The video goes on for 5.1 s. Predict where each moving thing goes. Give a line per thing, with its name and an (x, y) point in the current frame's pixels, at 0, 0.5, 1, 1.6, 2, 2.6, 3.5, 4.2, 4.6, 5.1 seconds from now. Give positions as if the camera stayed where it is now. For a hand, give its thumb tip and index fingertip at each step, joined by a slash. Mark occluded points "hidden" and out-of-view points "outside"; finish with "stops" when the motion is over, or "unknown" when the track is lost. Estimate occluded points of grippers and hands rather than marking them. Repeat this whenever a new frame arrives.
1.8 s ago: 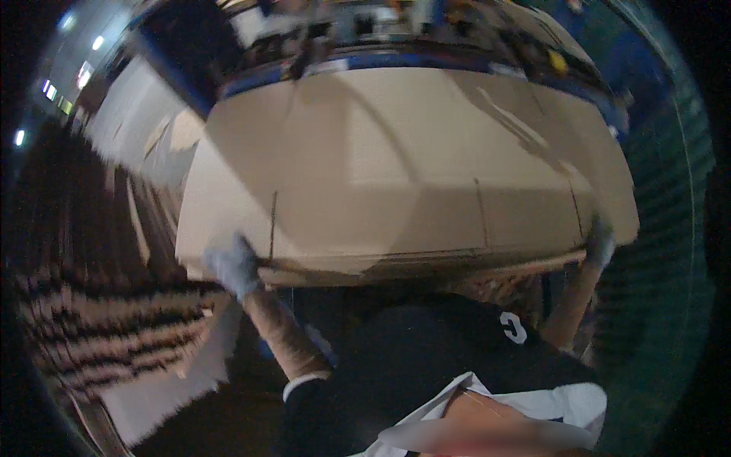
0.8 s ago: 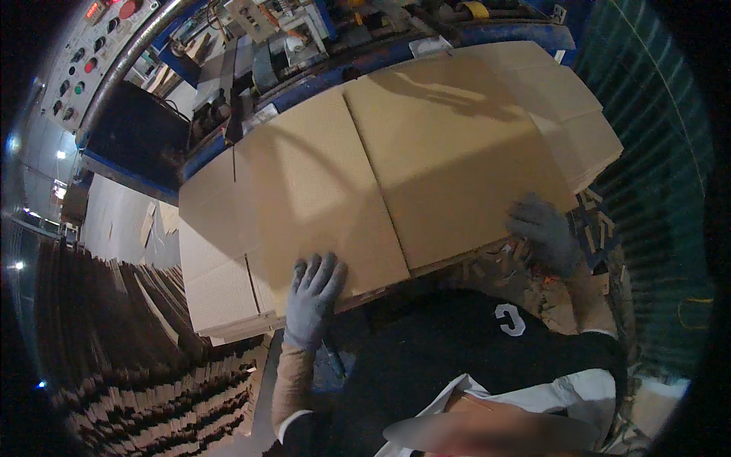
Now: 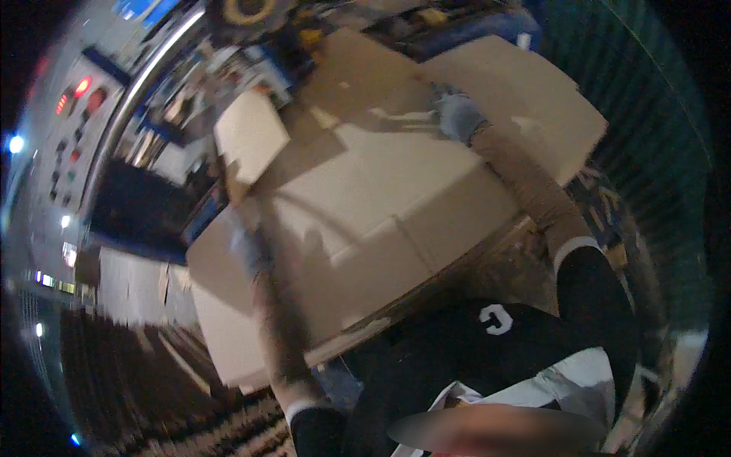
slotted cardboard box blank: (383, 211) (380, 196) (348, 211) (372, 230) (362, 191) (352, 162) (341, 168) (301, 93) hidden hidden
slotted cardboard box blank: hidden hidden (526, 117) (526, 117) (526, 117) (526, 117) (526, 117) (526, 117) (416, 182) (350, 212)
left hand: (261, 220)/(242, 200) (223, 344)/(220, 369) (152, 372)/(144, 359) (282, 358)/(265, 343) (310, 312)/(307, 281) (280, 275)/(266, 256) (308, 279)/(283, 250) (233, 310)/(213, 322) (217, 358)/(218, 369) (172, 346)/(176, 334)
right hand: (439, 120)/(433, 100) (541, 141)/(557, 129) (563, 119)/(579, 106) (542, 226)/(540, 204) (482, 222)/(465, 196) (459, 92)/(461, 89) (486, 174)/(473, 136) (529, 128)/(540, 109) (558, 133)/(572, 131) (581, 88)/(583, 75)

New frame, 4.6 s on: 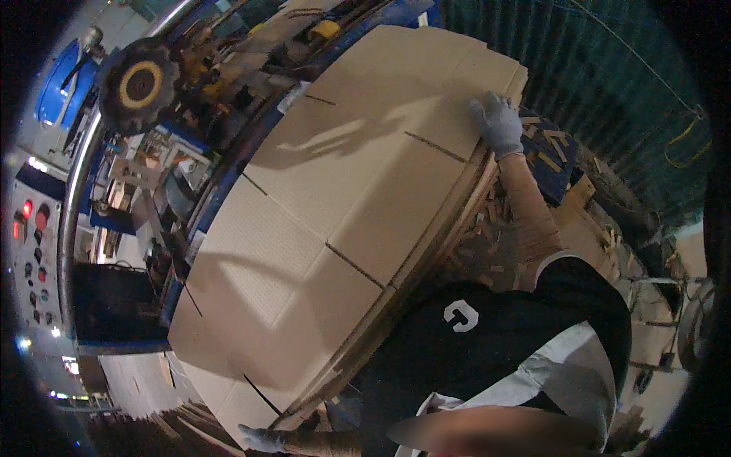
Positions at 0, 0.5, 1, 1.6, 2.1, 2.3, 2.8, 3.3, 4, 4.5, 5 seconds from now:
slotted cardboard box blank: (331, 211) (282, 260) (293, 294) (270, 223) (253, 167) (230, 147) hidden hidden hidden hidden hidden
slotted cardboard box blank: hidden (346, 300) (346, 300) (346, 300) (346, 300) (346, 300) (302, 254) (307, 262) (254, 184) (212, 137) hidden
slotted cardboard box blank: hidden hidden hidden hidden hidden hidden hidden (436, 89) (436, 89) (320, 226) (287, 269)
left hand: (233, 422)/(239, 432) (188, 424)/(189, 412) (268, 425)/(250, 416) (271, 337)/(252, 314) (217, 284)/(189, 280) (216, 358)/(211, 381) (241, 442)/(241, 442) (286, 393)/(266, 381) (235, 294)/(219, 273) (237, 403)/(240, 429) (218, 445)/(214, 452)
right hand: (475, 100)/(490, 93) (485, 47)/(484, 33) (491, 161)/(483, 141) (390, 192)/(362, 167) (328, 134)/(325, 119) (438, 97)/(447, 83) (500, 57)/(491, 53) (470, 215)/(456, 207) (350, 159)/(335, 135) (466, 117)/(490, 96) (469, 68)/(474, 60)

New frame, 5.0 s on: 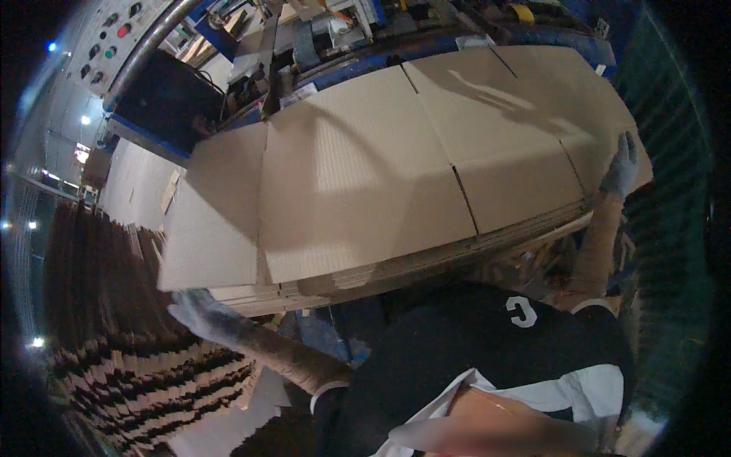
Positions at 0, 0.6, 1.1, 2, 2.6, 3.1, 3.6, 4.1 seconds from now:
slotted cardboard box blank: (400, 166) (419, 183) (419, 158) (376, 32) hidden hidden hidden hidden
slotted cardboard box blank: hidden hidden (592, 130) (592, 130) (407, 158) (431, 169) (412, 129) (398, 43)
left hand: (187, 289)/(173, 294) (220, 278)/(205, 265) (343, 269)/(353, 241) (252, 222)/(219, 237) (173, 297)/(171, 285) (300, 276)/(293, 255) (325, 232)/(330, 198) (298, 135)/(273, 115)
right hand: (623, 137)/(628, 134) (636, 181)/(641, 167) (531, 225)/(521, 206) (579, 151)/(583, 136) (636, 166)/(639, 160) (567, 244)/(562, 229) (528, 182)/(524, 153) (498, 114)/(504, 89)

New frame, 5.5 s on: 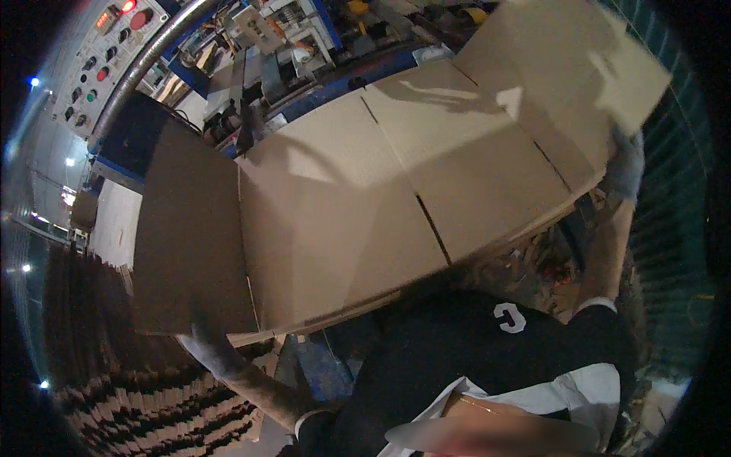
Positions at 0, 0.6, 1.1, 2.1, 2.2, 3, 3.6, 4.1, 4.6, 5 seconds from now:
slotted cardboard box blank: (383, 189) (383, 167) (369, 92) (360, 104) (360, 104) (360, 104) hidden hidden hidden hidden
slotted cardboard box blank: hidden (556, 115) (556, 115) (406, 188) (405, 188) (352, 201) (387, 178) (385, 184) (391, 188) (371, 131)
left hand: (196, 311)/(185, 298) (334, 268)/(339, 239) (291, 150)/(291, 127) (157, 292)/(156, 282) (164, 290)/(163, 282) (178, 310)/(175, 299) (174, 291)/(180, 280) (177, 309)/(172, 298) (336, 288)/(343, 262) (311, 227)/(315, 198)
right hand: (619, 122)/(615, 110) (492, 219)/(481, 195) (430, 123)/(427, 95) (602, 127)/(606, 125) (599, 121)/(604, 120) (518, 113)/(527, 98) (582, 127)/(601, 121) (622, 140)/(620, 128) (520, 229)/(503, 217) (489, 161)/(480, 133)

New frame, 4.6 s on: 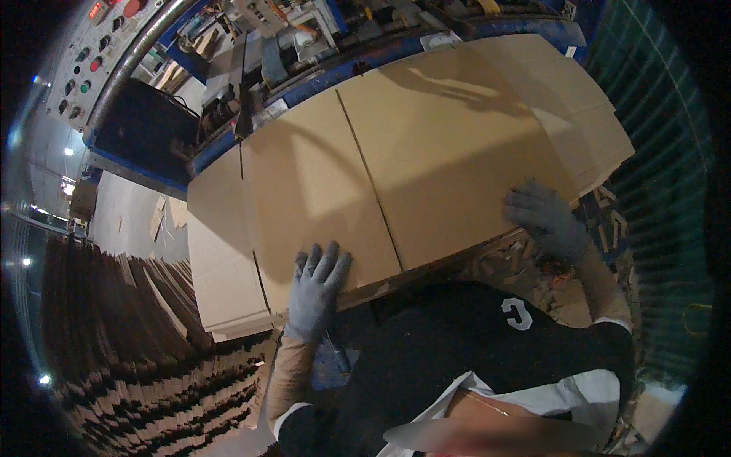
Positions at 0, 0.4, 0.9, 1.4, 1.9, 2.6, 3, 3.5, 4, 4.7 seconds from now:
slotted cardboard box blank: (394, 177) (375, 117) (364, 56) hidden hidden hidden hidden hidden hidden hidden
slotted cardboard box blank: (571, 109) (571, 109) (571, 109) (433, 155) (388, 167) (398, 165) (363, 91) (327, 42) hidden hidden
slotted cardboard box blank: hidden hidden hidden hidden hidden (392, 188) (392, 188) (392, 188) (351, 195) (387, 184)
left hand: (336, 280)/(343, 253) (311, 216)/(315, 187) (274, 158)/(250, 143) (193, 314)/(201, 311) (183, 296)/(176, 284) (332, 272)/(339, 242) (303, 169)/(298, 139) (230, 261)/(209, 290) (193, 306)/(187, 305) (247, 306)/(229, 292)
right hand: (526, 226)/(510, 213) (496, 154)/(488, 124) (468, 102)/(471, 80) (568, 154)/(593, 144) (612, 126)/(615, 121) (515, 221)/(502, 198) (466, 128)/(460, 99) (567, 147)/(569, 132) (590, 152)/(598, 136) (597, 188)/(597, 169)

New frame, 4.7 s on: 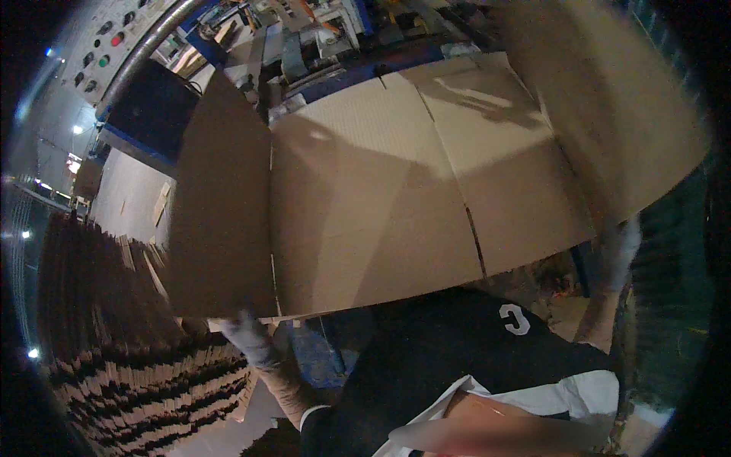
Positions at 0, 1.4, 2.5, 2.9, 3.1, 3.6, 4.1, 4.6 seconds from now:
slotted cardboard box blank: (411, 183) (406, 24) hidden hidden hidden hidden hidden hidden
slotted cardboard box blank: hidden (445, 153) (421, 175) (409, 146) (394, 108) (367, 49) hidden hidden
slotted cardboard box blank: hidden hidden (589, 124) (589, 124) (589, 124) (589, 124) (408, 165) (402, 168)
left hand: (250, 297)/(233, 281) (217, 256)/(201, 263) (303, 293)/(291, 270) (320, 255)/(328, 221) (317, 208)/(322, 174) (265, 170)/(225, 160) (202, 283)/(191, 297) (174, 277)/(173, 267)
right hand: (603, 205)/(605, 187) (574, 158)/(599, 155) (553, 250)/(548, 233) (523, 203)/(520, 169) (511, 161)/(510, 125) (522, 128)/(531, 107) (575, 167)/(588, 156) (623, 137)/(625, 129)

